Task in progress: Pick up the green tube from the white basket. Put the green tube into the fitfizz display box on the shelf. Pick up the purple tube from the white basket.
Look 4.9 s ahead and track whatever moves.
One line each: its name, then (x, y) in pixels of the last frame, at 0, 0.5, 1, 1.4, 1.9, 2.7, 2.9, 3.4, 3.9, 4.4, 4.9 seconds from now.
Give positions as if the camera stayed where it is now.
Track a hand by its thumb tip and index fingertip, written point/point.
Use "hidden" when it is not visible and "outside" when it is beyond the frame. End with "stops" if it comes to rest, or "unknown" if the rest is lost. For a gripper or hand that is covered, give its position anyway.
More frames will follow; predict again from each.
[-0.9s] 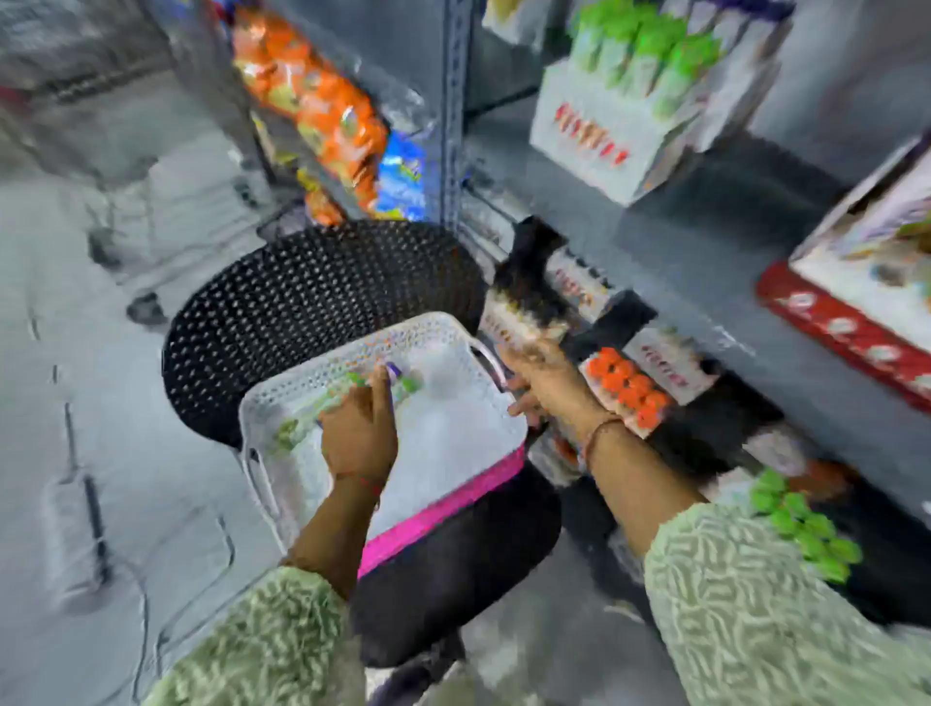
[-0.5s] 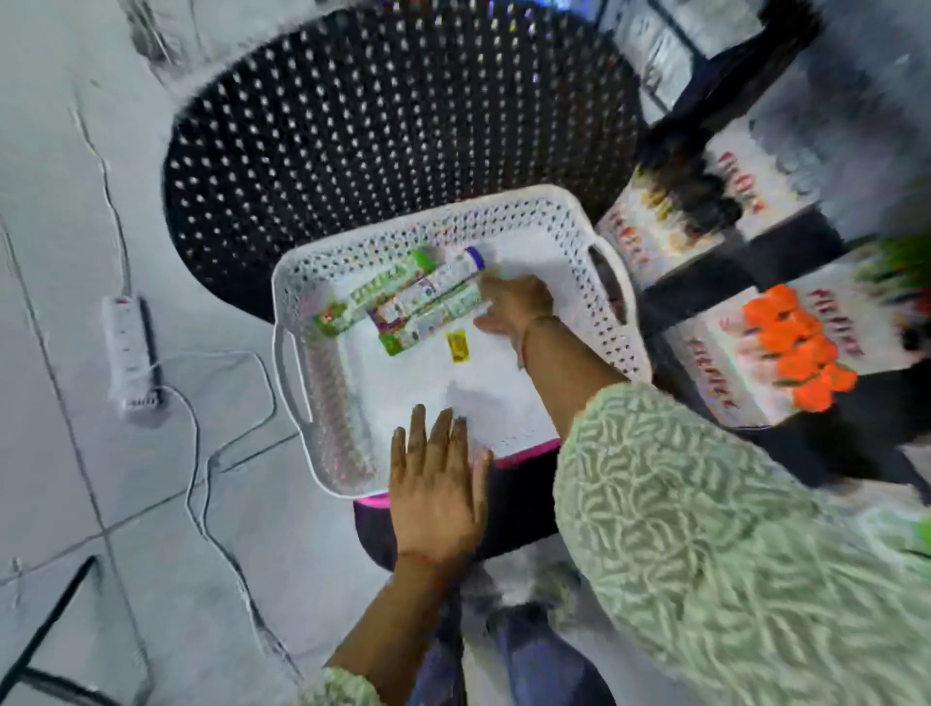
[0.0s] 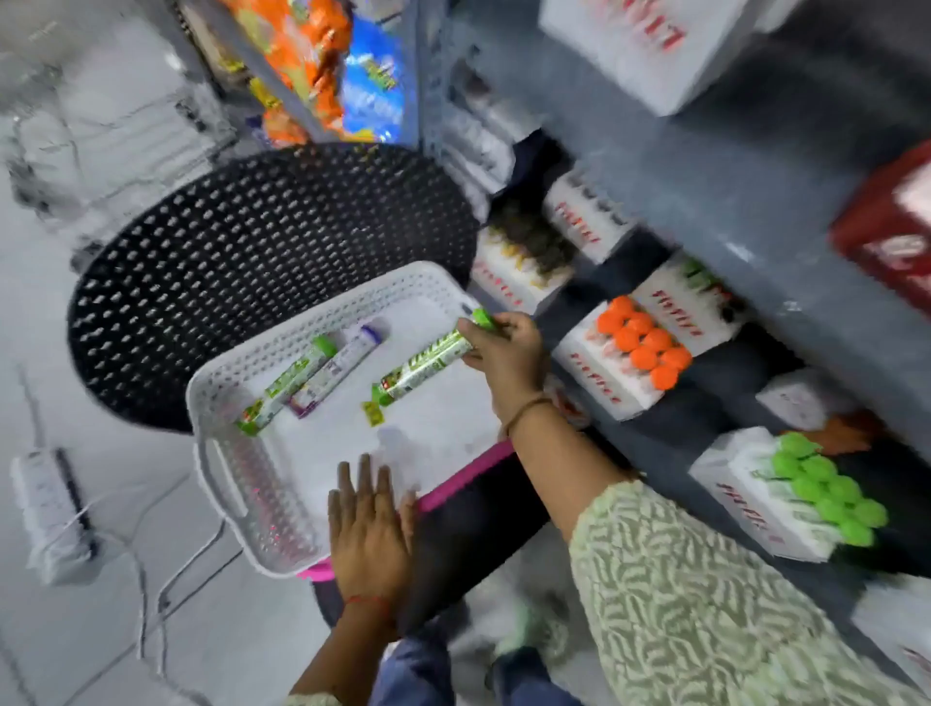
green fitfizz tube: (432, 358) hidden outside outside outside outside outside outside hidden hidden hidden
purple fitfizz tube: (335, 371) (335, 371) (335, 371) (335, 371) (335, 371) (335, 371) (335, 371) (335, 371) (335, 371) (332, 371) (605, 351)
left hand: (406, 483)/(385, 484) outside outside outside outside outside outside outside (490, 433)/(449, 398) (379, 481)/(343, 452) (468, 421)/(430, 399)
right hand: (455, 323)/(481, 324) outside outside outside outside outside outside outside (599, 343)/(597, 341) (345, 321)/(368, 332) (608, 285)/(638, 294)

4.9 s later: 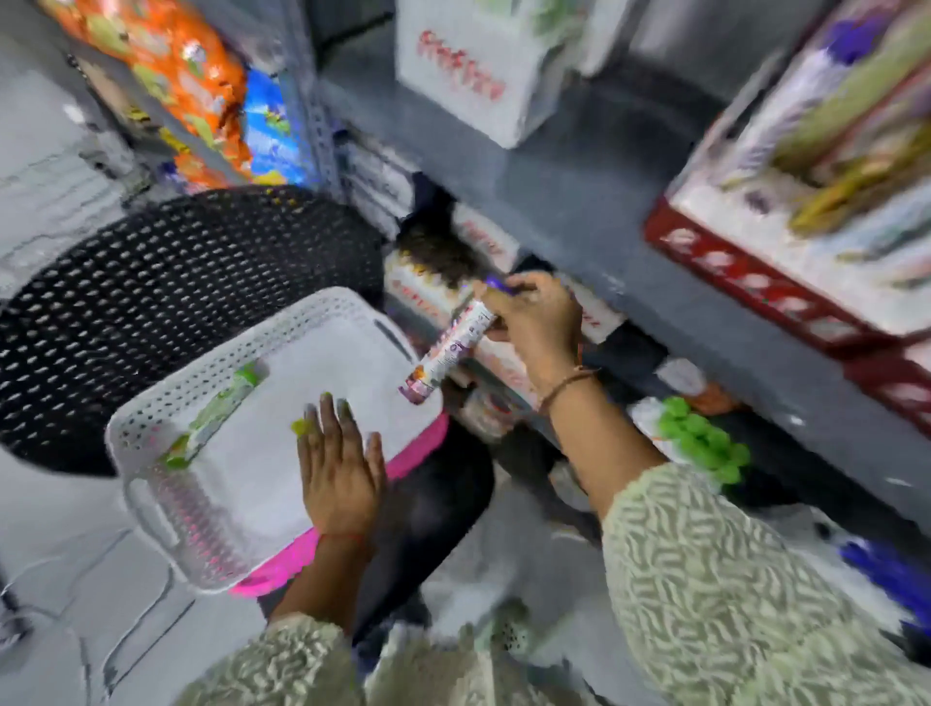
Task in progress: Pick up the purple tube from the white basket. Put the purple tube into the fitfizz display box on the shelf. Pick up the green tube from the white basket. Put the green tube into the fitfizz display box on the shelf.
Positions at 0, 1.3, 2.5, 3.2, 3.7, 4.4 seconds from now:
purple fitfizz tube: (454, 342) outside hidden outside stops
green fitfizz tube: (212, 416) hidden (208, 417) (586, 304) outside (916, 97)
left hand: (373, 421)/(343, 408) (805, 400)/(767, 332) (283, 511)/(249, 493) (484, 351)/(453, 325) (713, 318)/(675, 278) (700, 312)/(688, 264)
right hand: (470, 290)/(492, 295) outside (236, 367)/(261, 366) (581, 250)/(621, 238) outside (907, 21)/outside

